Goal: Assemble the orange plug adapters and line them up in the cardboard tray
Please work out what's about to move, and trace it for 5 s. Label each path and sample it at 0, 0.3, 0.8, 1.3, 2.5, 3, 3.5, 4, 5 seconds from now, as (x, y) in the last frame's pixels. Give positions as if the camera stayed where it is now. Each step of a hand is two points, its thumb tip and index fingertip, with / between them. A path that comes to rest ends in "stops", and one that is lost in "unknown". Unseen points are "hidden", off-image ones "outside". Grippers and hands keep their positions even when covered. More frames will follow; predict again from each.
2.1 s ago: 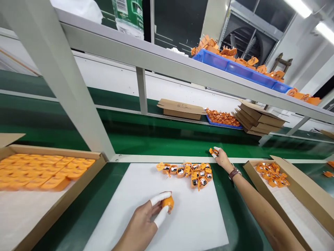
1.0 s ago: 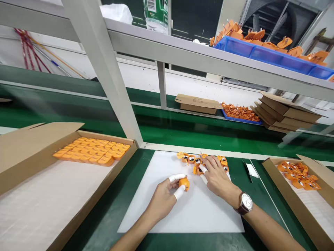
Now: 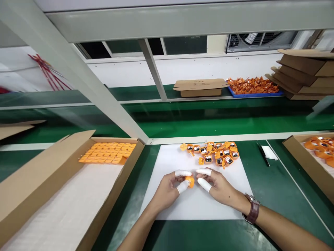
orange plug adapter: (190, 182) (188, 177) (194, 182) (197, 183) (197, 183) (197, 182) (198, 183) (198, 180) (198, 178)
left hand: (192, 182)/(192, 176) (188, 176)/(190, 172) (195, 185)/(196, 178) (198, 189)/(201, 180) (200, 191)/(201, 176) (200, 189)/(202, 178) (199, 181)/(201, 177) (199, 188)/(198, 170) (200, 184)/(200, 176)
right hand: (200, 182)/(194, 173) (202, 186)/(195, 178) (198, 188)/(193, 175) (198, 188)/(193, 177) (199, 188)/(192, 178) (199, 186)/(193, 177) (198, 186)/(194, 173) (200, 180)/(196, 169) (198, 182)/(195, 175)

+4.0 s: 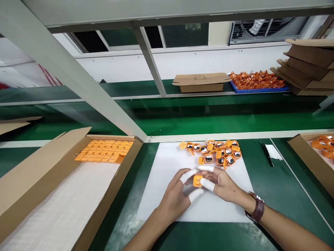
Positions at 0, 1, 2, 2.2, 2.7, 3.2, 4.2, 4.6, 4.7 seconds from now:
orange plug adapter: (198, 181) (198, 179) (199, 177) (199, 177) (198, 179) (194, 180) (113, 157) (105, 157) (101, 158)
left hand: (199, 189)/(197, 171) (199, 185)/(200, 177) (201, 184)/(200, 174) (201, 184)/(201, 172) (199, 186)/(199, 170) (197, 183)/(197, 170) (112, 170)/(120, 158) (115, 163)/(114, 152) (107, 160)/(105, 150)

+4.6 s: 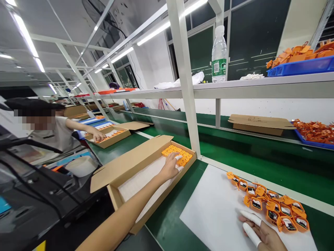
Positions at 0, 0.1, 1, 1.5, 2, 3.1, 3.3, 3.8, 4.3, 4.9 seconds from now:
orange plug adapter: (235, 180) (235, 180) (235, 180) (229, 176) (233, 202) (238, 209) (238, 207) (240, 207) (243, 212) (245, 215)
left hand: (180, 166)/(182, 157) (179, 161)/(179, 155) (190, 167)/(192, 162) (238, 189)/(232, 167) (239, 212)/(234, 195) (241, 212)/(242, 207) (241, 210)/(240, 205) (243, 211)/(240, 205) (245, 214)/(242, 211) (246, 217)/(247, 209)
right hand: (244, 230)/(238, 214) (244, 230)/(238, 214) (242, 225)/(237, 215) (245, 230)/(238, 219) (242, 229)/(244, 207) (252, 221)/(250, 215) (249, 227)/(245, 216) (249, 221)/(248, 214) (251, 225)/(247, 213) (248, 225)/(244, 211)

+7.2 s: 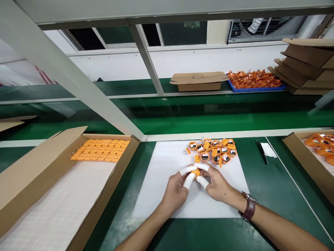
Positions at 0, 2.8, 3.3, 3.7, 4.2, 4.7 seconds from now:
orange plug adapter: (196, 172) (64, 166) (67, 164) (71, 165) stops
left hand: (196, 176)/(198, 170) (75, 164)/(66, 160) (69, 166)/(59, 162) (83, 170)/(78, 169) (143, 179)/(153, 160) (192, 149)/(192, 140)

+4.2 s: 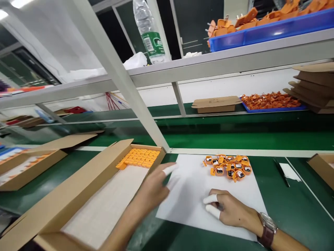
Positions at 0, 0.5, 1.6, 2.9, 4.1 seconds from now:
orange plug adapter: (209, 160) (205, 160) (208, 186) (209, 185) (215, 185)
left hand: (169, 180)/(178, 166) (208, 162)/(208, 154) (213, 190)/(213, 183) (212, 184)/(212, 180) (218, 191)/(220, 182)
right hand: (209, 208)/(203, 209) (215, 209)/(205, 207) (217, 190)/(214, 178) (218, 194)/(211, 183) (215, 190)/(217, 185)

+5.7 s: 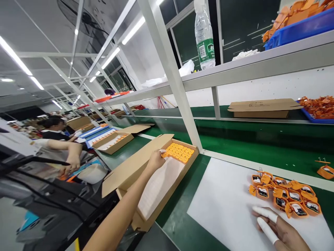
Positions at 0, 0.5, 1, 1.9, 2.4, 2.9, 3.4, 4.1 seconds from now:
orange plug adapter: (326, 172) (326, 172) (326, 172) (309, 167) hidden (281, 221) (259, 203) (262, 199)
left hand: (168, 156)/(167, 151) (168, 158)/(165, 152) (170, 156)/(167, 160) (278, 161)/(271, 161) (271, 195)/(267, 181) (261, 230)/(266, 213) (259, 226)/(259, 203) (259, 213)/(264, 202)

